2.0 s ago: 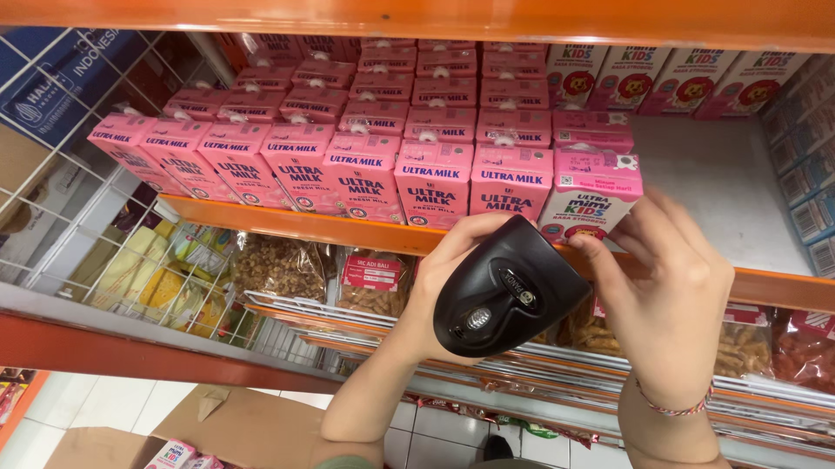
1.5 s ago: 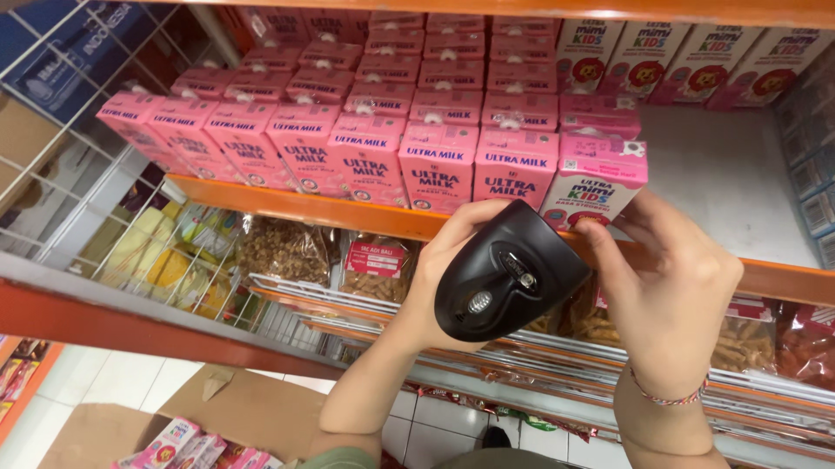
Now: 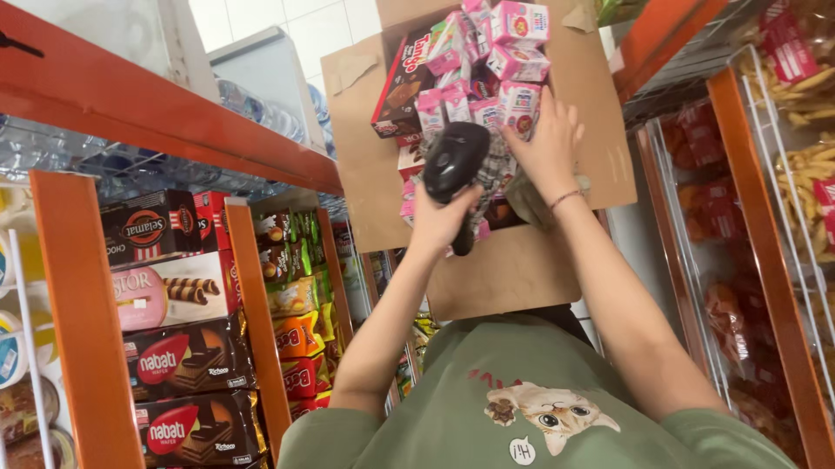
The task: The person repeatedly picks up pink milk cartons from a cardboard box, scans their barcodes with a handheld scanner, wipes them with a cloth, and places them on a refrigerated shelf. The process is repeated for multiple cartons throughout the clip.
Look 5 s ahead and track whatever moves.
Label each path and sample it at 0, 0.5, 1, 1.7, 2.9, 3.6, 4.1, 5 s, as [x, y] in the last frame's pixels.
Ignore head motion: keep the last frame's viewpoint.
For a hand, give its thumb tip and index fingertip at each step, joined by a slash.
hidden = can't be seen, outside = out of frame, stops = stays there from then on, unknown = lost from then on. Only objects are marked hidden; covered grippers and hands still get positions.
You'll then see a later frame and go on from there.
black handheld barcode scanner: [455, 162] [471, 150] [519, 196] [547, 209] outside outside outside outside
pink Ultra Mimi Kids milk carton: [519, 108] [528, 103] [565, 112] [615, 132] hidden hidden hidden hidden
left hand: [479, 189]/[473, 188] [494, 176]/[487, 175] [527, 225]/[517, 192] [553, 242]/[547, 204] outside unknown
right hand: [502, 131]/[548, 86] [515, 103]/[540, 72] [583, 104]/[578, 78] [626, 120]/[633, 94] unknown

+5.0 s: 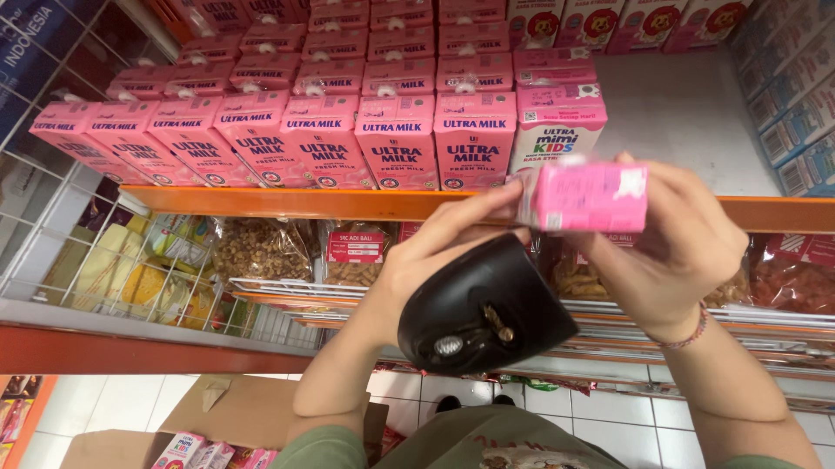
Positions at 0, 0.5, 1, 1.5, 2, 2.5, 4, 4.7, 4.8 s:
black handheld barcode scanner: [483, 307] [464, 243] [460, 240] [459, 238] [458, 235] [458, 234] outside outside outside
pink Ultra Mimi Kids milk carton: [557, 125] [557, 125] [557, 125] [554, 73] [553, 66] [553, 61] hidden hidden hidden
pink Ultra Mimi Kids milk carton: [584, 198] [581, 158] [573, 149] [573, 134] [568, 126] [565, 122] hidden hidden hidden
left hand: [499, 287]/[515, 241] [487, 255]/[493, 198] [483, 248]/[488, 199] [481, 241]/[487, 194] [484, 245]/[489, 188] [484, 251]/[487, 194] outside/[298, 445] outside outside
right hand: [570, 210]/[615, 161] [554, 200]/[607, 140] [554, 186]/[599, 116] [550, 168]/[599, 97] [547, 164]/[601, 96] [546, 158]/[602, 88] [402, 382]/[353, 386] outside outside

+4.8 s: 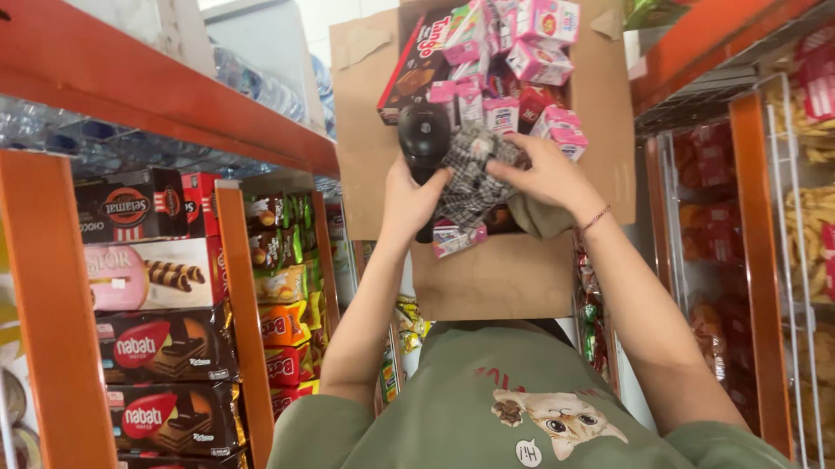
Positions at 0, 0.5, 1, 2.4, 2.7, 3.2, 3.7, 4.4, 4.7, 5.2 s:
black handheld barcode scanner: [424, 141] [400, 130] [400, 138] [432, 153] stops
pink Ultra Mimi Kids milk carton: [501, 116] [501, 116] [501, 116] [634, 192] [601, 190] [602, 147] [579, 163] [533, 182] [566, 162] [587, 170]
gray plaid cloth: [478, 172] [516, 96] [520, 76] stops
olive green cloth: [540, 215] [540, 215] [540, 215] [567, 180] [628, 126] [634, 170] [610, 125] [599, 78] [605, 83] [566, 136]
left hand: [448, 172]/[435, 147] [428, 162]/[408, 136] [426, 168]/[407, 144] [549, 205]/[550, 189] [593, 183]/[593, 144] [602, 221]/[638, 180] [597, 156]/[587, 100] [563, 162]/[562, 102] [556, 131]/[574, 87] [552, 161]/[559, 127]
right hand: [493, 171]/[503, 141] [542, 96]/[549, 65] [443, 132]/[460, 81] [654, 170]/[646, 150] [643, 164]/[652, 124] [674, 126]/[662, 82] [615, 144]/[601, 120] [572, 155]/[563, 147] [550, 186]/[576, 129] [601, 163]/[600, 117]

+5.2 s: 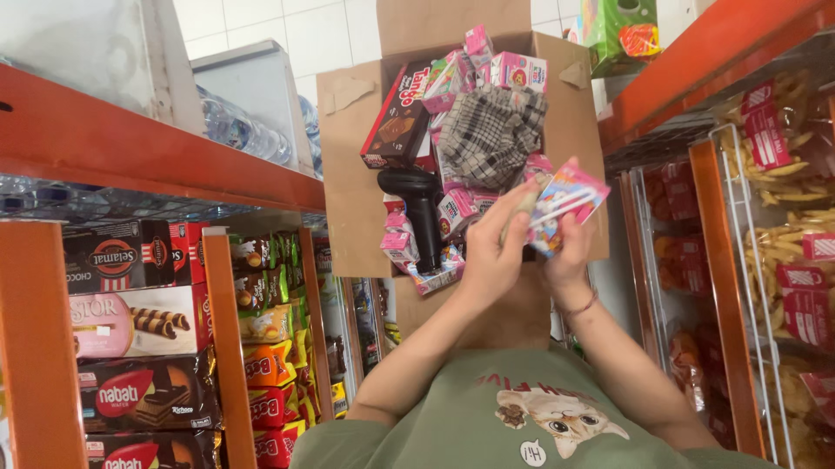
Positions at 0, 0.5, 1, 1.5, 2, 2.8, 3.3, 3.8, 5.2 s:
black handheld barcode scanner: [416, 198] [416, 198] [416, 198] [416, 198] [416, 198] [416, 198] [416, 198] [416, 198] [478, 257]
pink Ultra Mimi Kids milk carton: [564, 208] [606, 178] [602, 191] [556, 174] [543, 194] [528, 201] [585, 189] [608, 165] [515, 167]
gray plaid cloth: [491, 134] [491, 134] [499, 123] [535, 150] [485, 173] [509, 155] [551, 157] [490, 147] [469, 157]
olive green cloth: [527, 202] [525, 190] [526, 222] stops
left hand: [522, 214]/[527, 183] [548, 232]/[550, 196] [491, 172]/[509, 111] [548, 200]/[537, 136] [487, 203]/[481, 166] [492, 209]/[487, 155] [541, 199]/[549, 150] [491, 191]/[521, 154] [475, 290]/[467, 254]
right hand: [568, 214]/[567, 169] [634, 181]/[604, 153] [598, 183]/[594, 163] [552, 175]/[559, 138] [574, 179]/[552, 140] [561, 181]/[543, 167] [550, 206]/[568, 163] [607, 168]/[596, 142] [513, 165]/[530, 137]

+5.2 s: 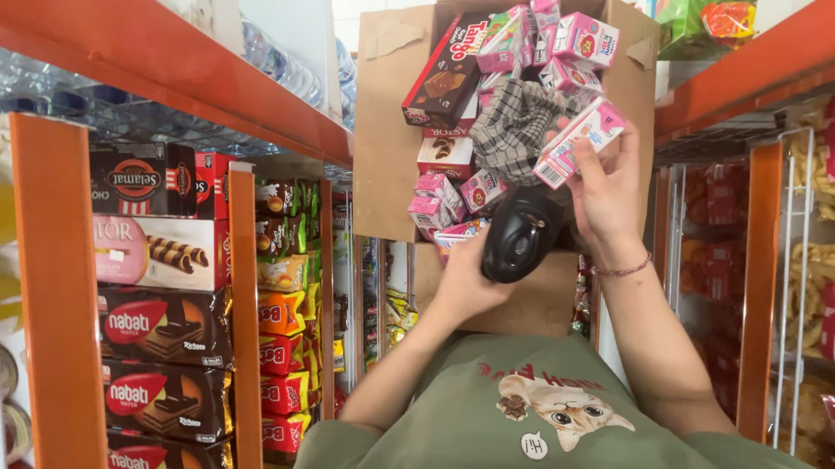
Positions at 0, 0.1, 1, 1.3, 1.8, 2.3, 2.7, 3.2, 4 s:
black handheld barcode scanner: [522, 234] [529, 234] [647, 246] outside outside hidden hidden hidden hidden
pink Ultra Mimi Kids milk carton: [579, 143] [582, 144] [715, 261] outside outside outside outside outside outside
left hand: [515, 269]/[512, 230] [519, 268]/[519, 230] [644, 292]/[650, 266] outside outside unknown
right hand: [579, 141]/[601, 113] [582, 141]/[604, 113] [777, 274]/[821, 248] outside unknown

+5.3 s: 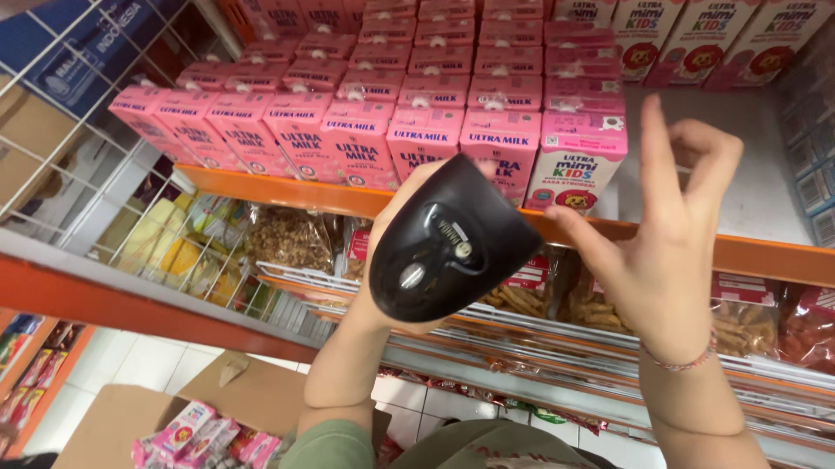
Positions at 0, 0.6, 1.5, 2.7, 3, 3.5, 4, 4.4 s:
black handheld barcode scanner: [449, 240] [382, 392] outside outside outside outside outside [376, 419]
pink Ultra Mimi Kids milk carton: hidden hidden outside outside outside outside [303, 442] [441, 353]
left hand: [484, 281]/[474, 182] [414, 426]/[394, 391] outside outside outside outside outside [411, 448]/[399, 426]
right hand: [559, 214]/[650, 117] [434, 357]/[444, 318] outside outside outside [239, 466]/outside [307, 445]/[285, 409] [436, 398]/[443, 321]

